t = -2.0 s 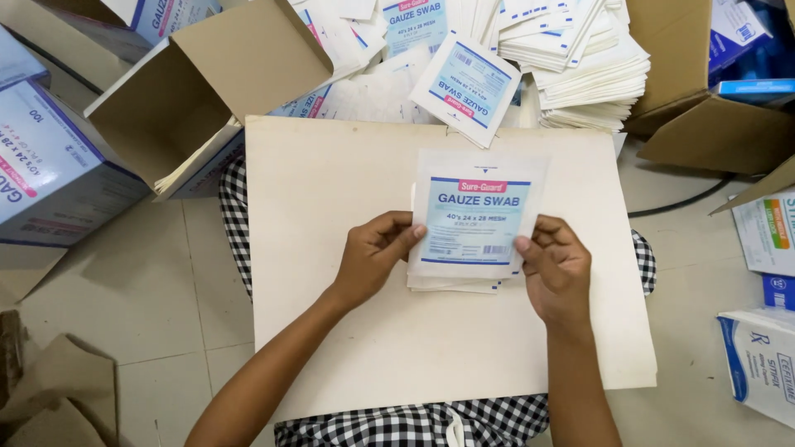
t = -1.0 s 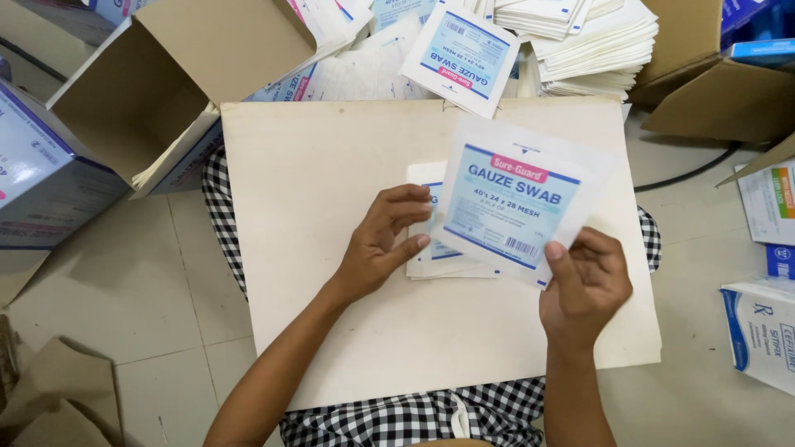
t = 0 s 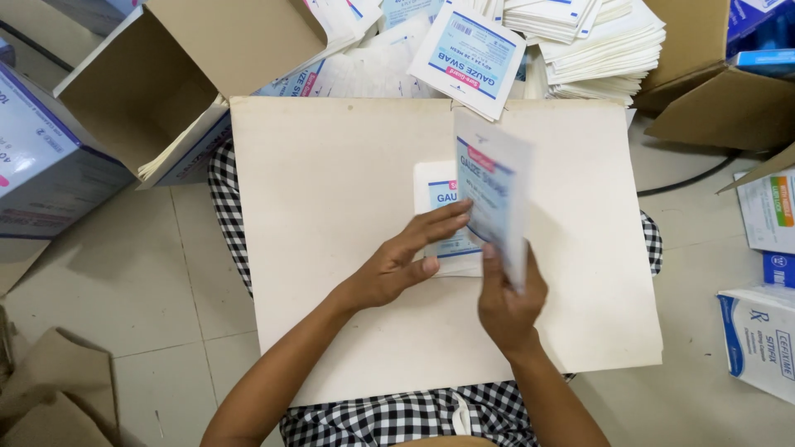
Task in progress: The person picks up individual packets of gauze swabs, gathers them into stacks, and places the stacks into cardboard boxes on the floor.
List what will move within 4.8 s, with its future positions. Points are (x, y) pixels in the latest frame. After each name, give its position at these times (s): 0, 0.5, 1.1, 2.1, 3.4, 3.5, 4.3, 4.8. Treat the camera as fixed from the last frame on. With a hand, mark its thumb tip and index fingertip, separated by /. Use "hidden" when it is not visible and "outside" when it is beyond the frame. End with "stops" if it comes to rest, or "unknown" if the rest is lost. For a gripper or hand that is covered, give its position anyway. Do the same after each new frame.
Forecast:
gauze swab packet: (493, 192) (499, 194) (457, 224) (454, 224) (454, 224) (454, 224) hidden hidden
gauze swab packet: (468, 58) (468, 58) (468, 58) (457, 62) (482, 155) (450, 247) (450, 267) (451, 269)
gauze swab packet: hidden hidden hidden hidden (503, 28) (485, 65) stops
left hand: (438, 266)/(459, 219) (432, 238)/(427, 192) (414, 255)/(402, 223) (410, 256)/(397, 227) (427, 243)/(391, 162) (438, 247)/(419, 173) (419, 254)/(420, 258) (417, 251)/(420, 270)
right hand: (476, 253)/(487, 226) (517, 249)/(525, 219) (498, 235)/(522, 214) (488, 93)/(516, 75) (520, 118)/(494, 129) (466, 224)/(451, 210) (495, 265)/(490, 242) (508, 265)/(502, 257)

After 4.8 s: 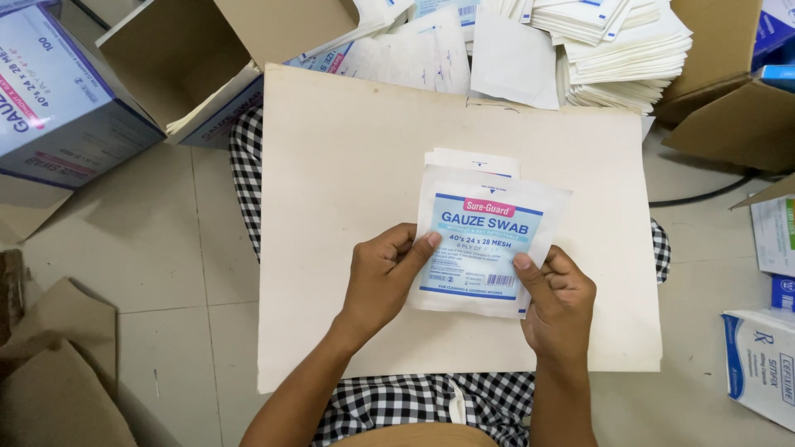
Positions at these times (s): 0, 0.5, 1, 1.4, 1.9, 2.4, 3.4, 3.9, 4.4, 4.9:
gauze swab packet: (482, 243) (485, 225) (472, 211) (488, 191) (488, 191) (488, 191) (488, 191) (488, 191) (488, 191) hidden
gauze swab packet: (514, 61) (514, 61) (514, 61) (514, 61) (510, 28) (510, 71) (500, 100) (503, 100) (502, 104) (491, 185)
left hand: (435, 236)/(435, 256) (435, 220)/(429, 210) (429, 201)/(417, 202) (443, 160)/(428, 142) (468, 157)/(462, 122) (460, 122)/(456, 89) (440, 124)/(443, 91) (441, 121)/(443, 93) (443, 124)/(446, 96) (453, 197)/(439, 186)
right hand: (522, 257)/(516, 250) (521, 240)/(528, 226) (506, 212)/(521, 204) (505, 150)/(527, 125) (520, 54)/(523, 51) (543, 124)/(553, 110) (534, 158)/(541, 146) (534, 155)/(542, 145) (535, 158)/(544, 144) (520, 214)/(551, 192)

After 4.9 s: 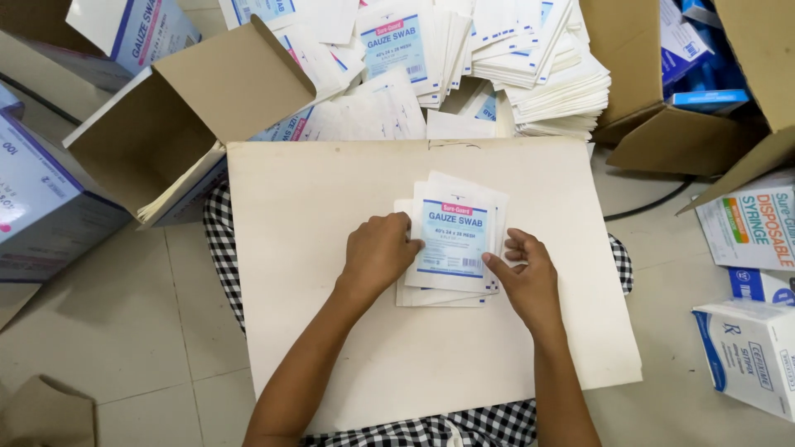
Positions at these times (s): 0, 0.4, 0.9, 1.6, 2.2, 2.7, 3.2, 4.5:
gauze swab packet: (460, 128) (460, 128) (453, 129) (416, 136) (428, 152) (461, 209) (461, 204) (456, 255)
left hand: (421, 249)/(407, 240) (435, 226)/(421, 228) (434, 209)/(428, 204) (388, 167)/(400, 149) (391, 181)/(386, 149) (414, 218)/(425, 201) (412, 212)/(417, 207) (436, 252)/(416, 243)
right hand: (486, 257)/(512, 233) (506, 174)/(525, 165) (457, 141)/(464, 117) (462, 142)/(458, 143) (467, 209)/(482, 176) (511, 165)/(518, 142) (495, 206)/(502, 182) (454, 143)/(455, 118)

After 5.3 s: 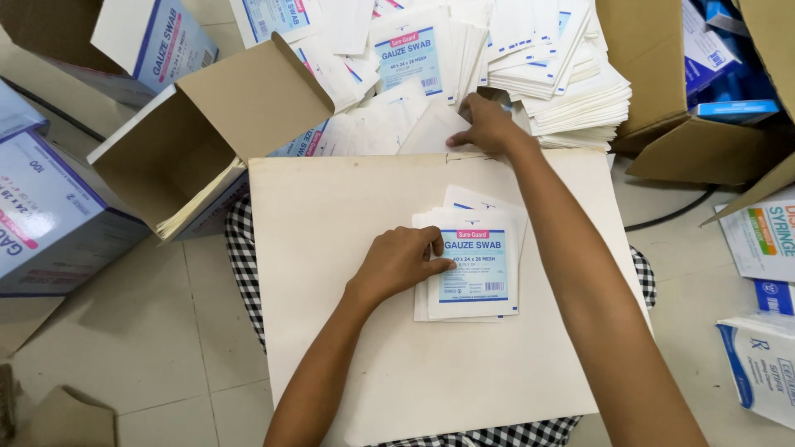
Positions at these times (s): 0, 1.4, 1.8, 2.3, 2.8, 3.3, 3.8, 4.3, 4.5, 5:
gauze swab packet: (472, 137) (487, 192) (486, 199) (494, 208) (484, 252) (472, 275) stops
gauze swab packet: (431, 132) (431, 132) (431, 132) (431, 132) (431, 132) (431, 132) (420, 137) (427, 108) (444, 82) (462, 232)
left hand: (453, 269)/(433, 261) (430, 218)/(422, 188) (421, 208)/(429, 200) (435, 215)/(434, 198) (442, 241)/(427, 264) (450, 248)/(425, 261) (448, 232)/(431, 246) (438, 221)/(428, 232) (425, 210)/(423, 221) (402, 205)/(403, 169)
right hand: (450, 144)/(465, 112) (577, 209)/(543, 178) (513, 229)/(521, 198) (522, 232)/(532, 203) (516, 267)/(525, 242) (466, 135)/(486, 109) (441, 142)/(460, 124) (473, 86)/(482, 85) (505, 63)/(510, 61) (476, 271)/(482, 276)

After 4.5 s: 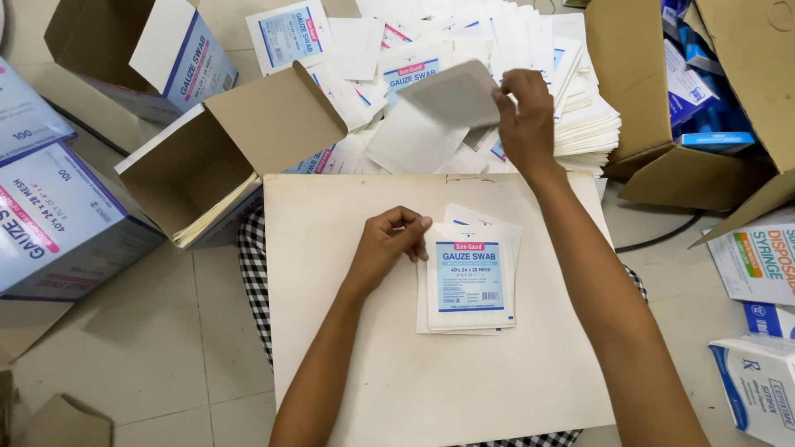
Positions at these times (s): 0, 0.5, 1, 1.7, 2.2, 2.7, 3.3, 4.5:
gauze swab packet: (452, 96) (467, 214) (509, 209) (553, 241) (557, 249) (504, 259) (531, 251) hidden
stack of gauze swab packets: (467, 273) (467, 273) (467, 273) (467, 273) (467, 273) (467, 273) (496, 273) (513, 336)
left hand: (427, 221)/(425, 232) (407, 216)/(407, 184) (439, 252)/(437, 222) (454, 312)/(460, 304) (452, 286)/(445, 288) (439, 279)/(414, 288) (446, 288)/(424, 258) (469, 325)/(466, 301)
right hand: (500, 90)/(504, 89) (475, 278)/(481, 282) (511, 256)/(514, 229) (542, 207)/(552, 192) (534, 212)/(548, 198) (495, 262)/(529, 235) (498, 277)/(510, 254) (491, 328)/(502, 308)

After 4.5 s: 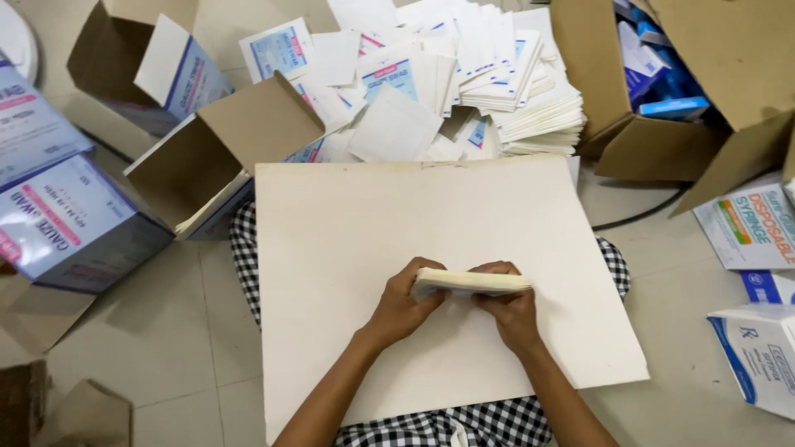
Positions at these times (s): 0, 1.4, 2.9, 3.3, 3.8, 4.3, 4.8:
stack of gauze swab packets: (471, 283) (110, 169) (87, 140) (138, 147) (155, 155) (181, 153) (191, 157)
left hand: (446, 292)/(443, 270) (157, 225)/(148, 199) (162, 186)/(154, 171) (205, 196)/(200, 202) (219, 205)/(207, 192) (225, 192)/(228, 185) (230, 196)/(225, 168)
right hand: (472, 299)/(481, 278) (229, 172)/(204, 156) (232, 149)/(216, 146) (245, 161)/(226, 155) (248, 162)/(220, 153) (243, 162)/(225, 153) (247, 163)/(229, 153)

